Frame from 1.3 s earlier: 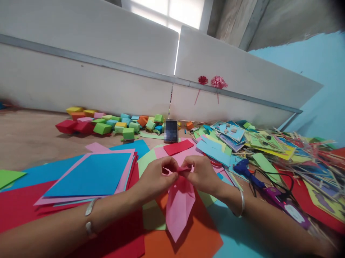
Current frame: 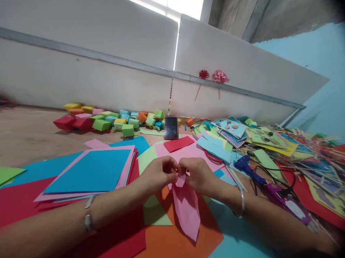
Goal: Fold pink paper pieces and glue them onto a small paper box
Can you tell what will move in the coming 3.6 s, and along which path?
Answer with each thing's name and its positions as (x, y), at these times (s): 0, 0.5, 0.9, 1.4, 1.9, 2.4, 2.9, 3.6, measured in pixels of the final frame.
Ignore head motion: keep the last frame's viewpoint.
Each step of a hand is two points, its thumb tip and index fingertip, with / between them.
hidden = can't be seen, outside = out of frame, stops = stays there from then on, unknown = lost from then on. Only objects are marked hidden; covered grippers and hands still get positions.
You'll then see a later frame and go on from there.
folded pink paper: (186, 204) (184, 204) (185, 206) (183, 202) (183, 206) (173, 195) (183, 149) (170, 159)
left hand: (177, 177)/(178, 171) (177, 176)/(177, 167) (171, 177)/(173, 182) (188, 168)/(184, 167) (179, 161)/(189, 178) (179, 154)/(190, 175) (182, 168)/(177, 154) (174, 166)/(174, 158)
right hand: (184, 174)/(182, 177) (181, 174)/(182, 178) (185, 171)/(184, 180) (189, 170)/(189, 177) (188, 171)/(187, 178) (186, 165)/(188, 173) (187, 155)/(189, 159) (185, 166)/(181, 163)

